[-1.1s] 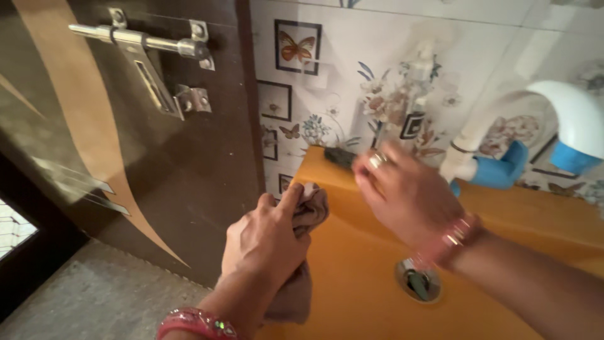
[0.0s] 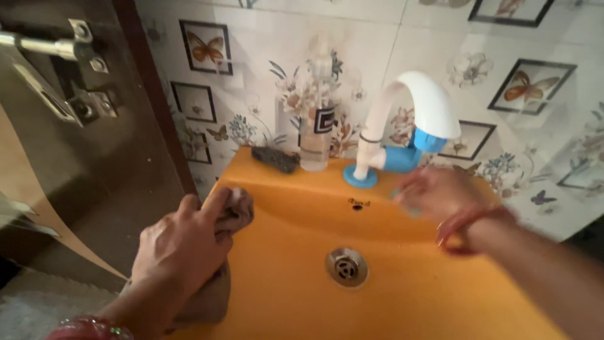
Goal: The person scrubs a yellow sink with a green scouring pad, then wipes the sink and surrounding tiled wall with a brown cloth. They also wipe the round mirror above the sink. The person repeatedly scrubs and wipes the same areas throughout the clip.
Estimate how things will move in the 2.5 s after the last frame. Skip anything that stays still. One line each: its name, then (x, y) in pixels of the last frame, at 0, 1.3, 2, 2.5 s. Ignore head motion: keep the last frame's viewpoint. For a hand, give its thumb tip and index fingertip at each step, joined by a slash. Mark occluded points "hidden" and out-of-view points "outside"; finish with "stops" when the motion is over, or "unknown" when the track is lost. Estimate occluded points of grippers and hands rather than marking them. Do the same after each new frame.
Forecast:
brown cloth: (219, 255) (282, 242) (438, 306) (337, 286)
small green scouring pad: (406, 201) (419, 175) stops
left hand: (227, 239)/(224, 189) (307, 207)/(283, 174) (242, 226)/(233, 198) (227, 237)/(219, 201)
right hand: (398, 200)/(399, 190) (435, 152)/(440, 155) (416, 275)/(414, 222) (319, 297)/(335, 244)

